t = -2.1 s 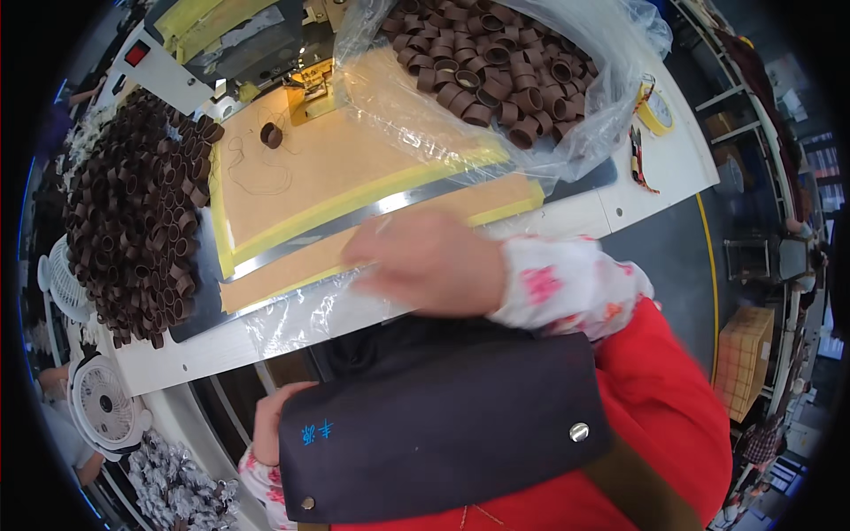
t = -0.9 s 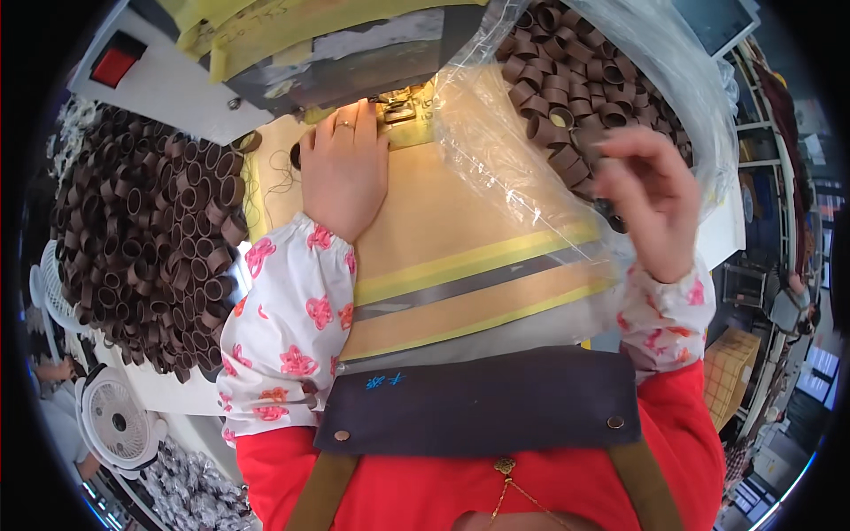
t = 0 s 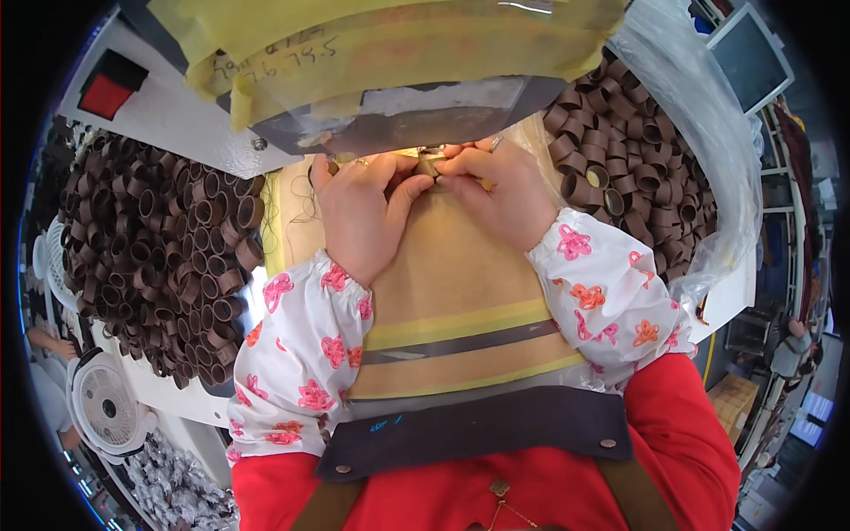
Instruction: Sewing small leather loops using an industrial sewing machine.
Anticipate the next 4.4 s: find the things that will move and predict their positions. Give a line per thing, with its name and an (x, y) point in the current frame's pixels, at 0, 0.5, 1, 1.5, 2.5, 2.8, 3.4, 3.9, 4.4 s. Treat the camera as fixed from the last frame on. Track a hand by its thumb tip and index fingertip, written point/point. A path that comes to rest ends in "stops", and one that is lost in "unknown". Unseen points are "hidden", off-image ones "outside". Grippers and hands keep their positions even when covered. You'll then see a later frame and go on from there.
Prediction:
brown leather loop: (428, 170) (432, 160) (432, 159) (424, 159) (437, 188) (435, 180) (430, 159) stops
left hand: (426, 177)/(409, 167) (420, 163)/(402, 151) (422, 164)/(402, 155) (418, 165)/(397, 158) (432, 188)/(428, 188) (427, 194)/(425, 194) (421, 164)/(408, 157) (421, 161)/(404, 153) (418, 160)/(401, 155)
right hand: (449, 178)/(455, 170) (455, 162)/(458, 155) (456, 159)/(464, 156) (437, 160)/(441, 151) (445, 193)/(440, 182) (434, 244)/(425, 234) (455, 162)/(461, 157) stops

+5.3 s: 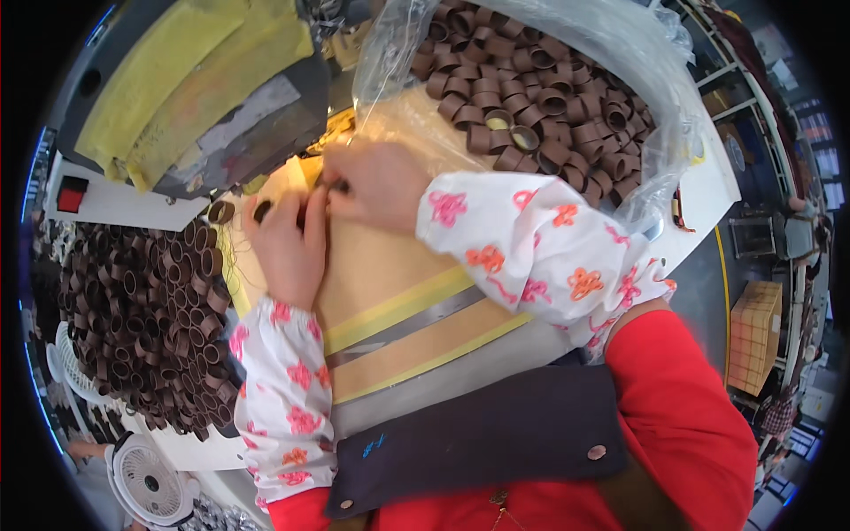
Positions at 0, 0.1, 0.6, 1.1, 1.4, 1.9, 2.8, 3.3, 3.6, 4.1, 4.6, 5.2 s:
brown leather loop: (263, 210) (259, 215) (240, 240) (223, 267) stops
brown leather loop: (340, 186) (247, 223) stops
brown leather loop: hidden hidden hidden (356, 170) (340, 174) (339, 170) (342, 161) (342, 160) (340, 163) (350, 199) (344, 185) (336, 169)
left hand: (316, 199)/(309, 210) (285, 232)/(282, 240) (320, 196)/(298, 165) (338, 186)/(326, 172) (339, 188)/(328, 175) (340, 183)/(326, 172) (339, 170)/(324, 174) (334, 170)/(321, 173) (337, 168)/(321, 176) (355, 221)/(337, 217) (337, 190)/(344, 179) (335, 181)/(324, 173)
right hand: (335, 198)/(341, 183) (342, 222)/(345, 205) (553, 88)/(546, 83) (362, 175)/(353, 154) (361, 176)/(357, 159) (361, 172)/(355, 160) (353, 156)/(357, 148) (359, 158)/(366, 153) (353, 164)/(358, 153) (366, 208)/(364, 189) (366, 255)/(348, 249) (360, 166)/(355, 160)

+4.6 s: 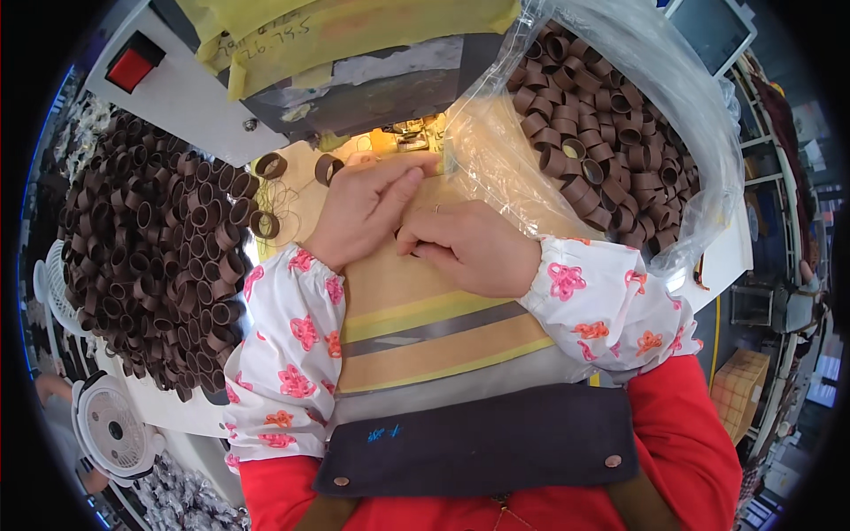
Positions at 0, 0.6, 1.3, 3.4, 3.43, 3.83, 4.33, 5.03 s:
brown leather loop: (416, 166) (410, 147) (415, 142) (309, 170) stops
brown leather loop: hidden hidden hidden (427, 161) (427, 163) (435, 150) (413, 151) (413, 145)
left hand: (412, 170)/(418, 161) (404, 161)/(393, 150) (406, 150)/(383, 165) (396, 149)/(382, 135) (400, 147)/(386, 134) (410, 165)/(402, 155) (407, 162)/(395, 149) (407, 153)/(389, 147)
right hand: (423, 243)/(407, 232) (436, 153)/(432, 146) (442, 144)/(444, 141) (440, 161)/(433, 143) (433, 160)/(427, 141) (440, 161)/(442, 139) (431, 165)/(432, 148) (426, 143)/(431, 138)

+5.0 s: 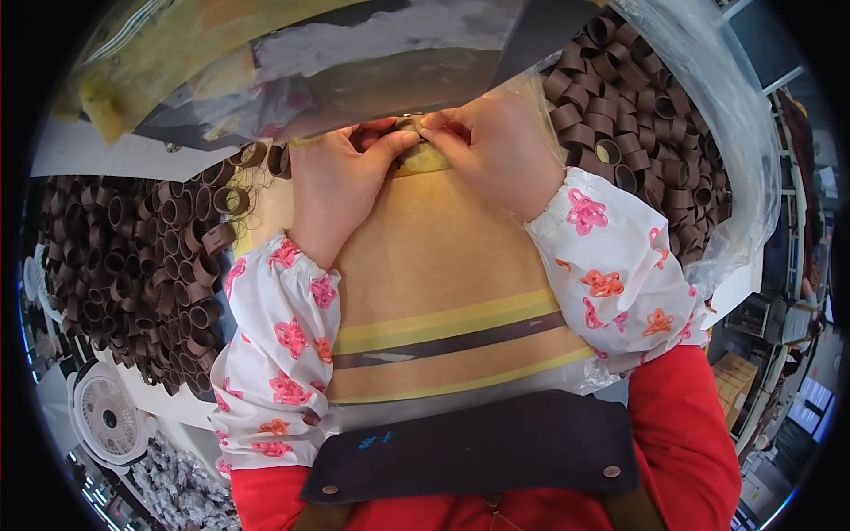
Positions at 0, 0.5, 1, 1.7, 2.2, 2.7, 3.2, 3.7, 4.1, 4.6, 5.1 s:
brown leather loop: (413, 127) (415, 129) (409, 134) (427, 206) (416, 176) (405, 145) (411, 130) (415, 130) (407, 134) (405, 140) (292, 188)
left hand: (405, 136)/(385, 127) (405, 136)/(379, 138) (399, 136)/(376, 138) (415, 205)/(391, 192) (423, 183)/(413, 183) (402, 156)/(385, 142) (394, 138)/(366, 156) (402, 133)/(380, 131) (395, 135)/(375, 132) (385, 135)/(355, 149) (258, 197)/(254, 181)
right hand: (429, 129)/(434, 121) (433, 129)/(441, 119) (430, 134)/(444, 132) (435, 193)/(444, 181) (419, 255)/(408, 252) (437, 150)/(440, 141) (439, 134)/(445, 125) (443, 127)/(451, 126) (432, 129)/(434, 123) (408, 139)/(423, 126) (677, 110)/(681, 92)

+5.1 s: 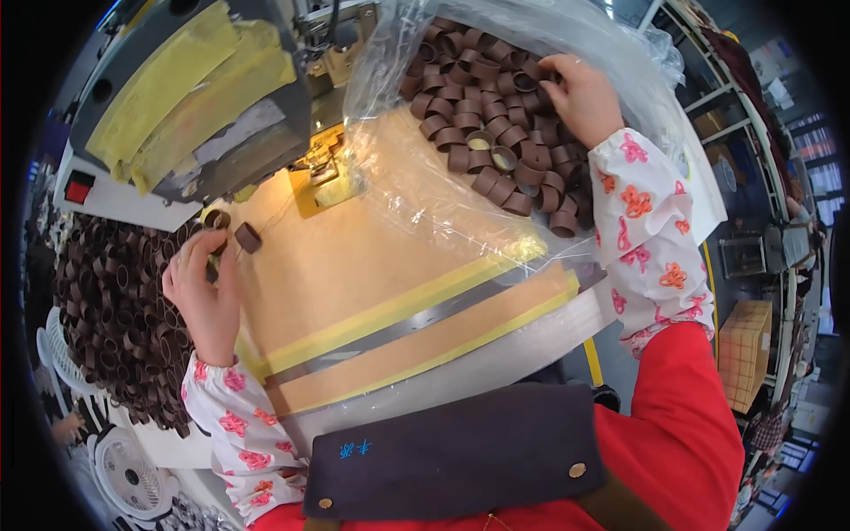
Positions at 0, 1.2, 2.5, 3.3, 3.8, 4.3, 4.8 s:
brown leather loop: (248, 238) (248, 238) (248, 238) (248, 238) (248, 238) (248, 238) (266, 196)
brown leather loop: hidden (470, 94) (333, 180) (336, 174) (330, 172) (347, 208) (339, 196)
left hand: (225, 249)/(221, 238) (328, 202)/(318, 194) (323, 187)/(311, 185) (320, 184)/(311, 186) (321, 182)/(305, 187) (347, 228)/(327, 226) (326, 201)/(331, 201)
right hand: (549, 81)/(547, 64) (481, 89)/(474, 69) (343, 174)/(347, 169) (339, 174)/(346, 168) (339, 173)/(346, 164) (349, 207)/(353, 197) (346, 261)/(336, 257)

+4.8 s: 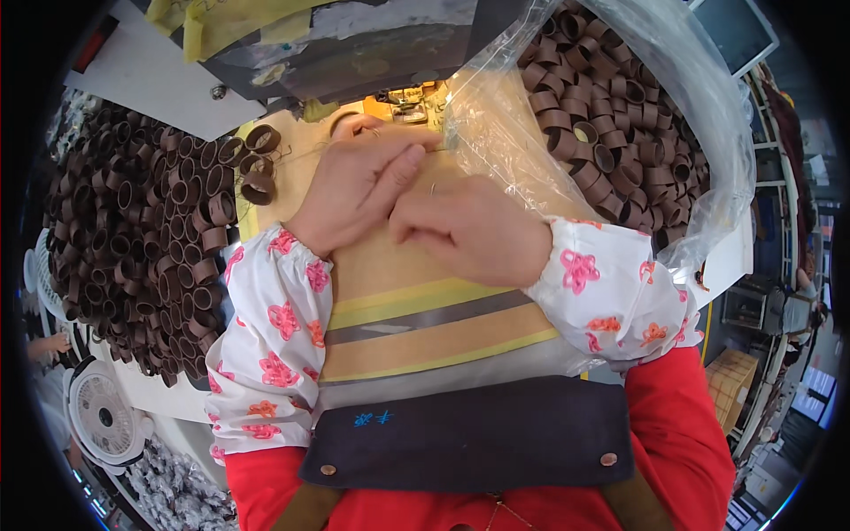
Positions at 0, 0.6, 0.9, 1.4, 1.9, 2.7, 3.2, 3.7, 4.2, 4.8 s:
brown leather loop: (344, 122) (275, 168) (275, 168) (275, 168) (275, 168) (275, 168) hidden hidden hidden hidden
brown leather loop: (412, 143) (401, 123) (405, 117) (409, 119) (406, 117) (398, 111) (292, 153) stops
brown leather loop: hidden hidden hidden hidden hidden hidden hidden (439, 145) (409, 138) (405, 124)
left hand: (410, 147)/(412, 148) (400, 135)/(381, 127) (402, 125)/(380, 121) (398, 126)/(365, 147) (399, 123)/(376, 124) (390, 124)/(358, 134) (279, 190)/(273, 186) (383, 128)/(375, 106) (392, 143)/(381, 137) (403, 133)/(381, 122)
right hand: (416, 222)/(406, 214) (426, 125)/(418, 118) (424, 116)/(424, 113) (427, 118)/(430, 115) (429, 117)/(430, 110) (413, 121)/(424, 111) (635, 89)/(640, 84) (467, 129)/(455, 116) (428, 140)/(430, 123) (426, 126)/(426, 114)

